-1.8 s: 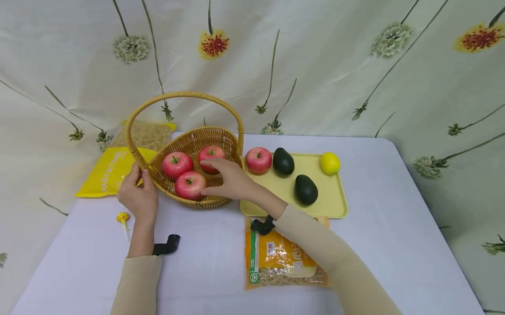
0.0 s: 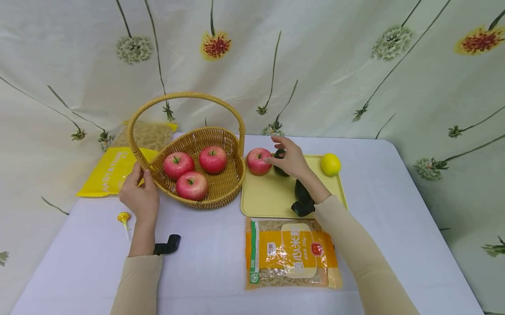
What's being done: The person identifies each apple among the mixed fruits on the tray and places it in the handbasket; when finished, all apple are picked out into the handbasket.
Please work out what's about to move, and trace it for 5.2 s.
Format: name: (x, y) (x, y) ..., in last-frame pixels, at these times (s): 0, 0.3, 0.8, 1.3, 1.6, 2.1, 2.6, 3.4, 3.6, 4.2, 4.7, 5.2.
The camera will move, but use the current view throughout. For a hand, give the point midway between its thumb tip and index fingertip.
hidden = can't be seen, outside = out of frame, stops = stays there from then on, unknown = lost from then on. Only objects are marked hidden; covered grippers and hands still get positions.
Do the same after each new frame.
red apple: (259, 161) (259, 161) (259, 161) (259, 161) (259, 161) (260, 160) (259, 160) (266, 154) (270, 152) (275, 161) (242, 167) (220, 169)
right hand: (258, 148) (257, 147) (255, 151) (254, 154) (251, 155) (250, 158) (249, 160) (256, 153) (261, 151) (266, 159) (235, 167) (211, 166)

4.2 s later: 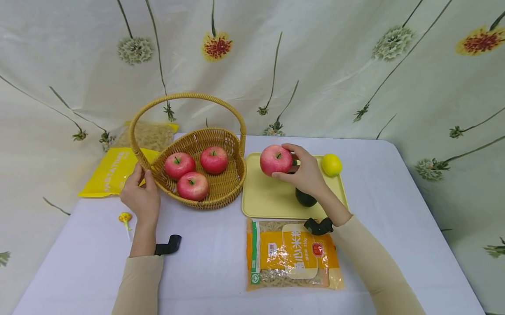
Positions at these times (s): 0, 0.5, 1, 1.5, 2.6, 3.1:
red apple: (276, 161) (243, 168) (221, 169) stops
right hand: (267, 160) (235, 167) (212, 167) (208, 169) (207, 168) (208, 173)

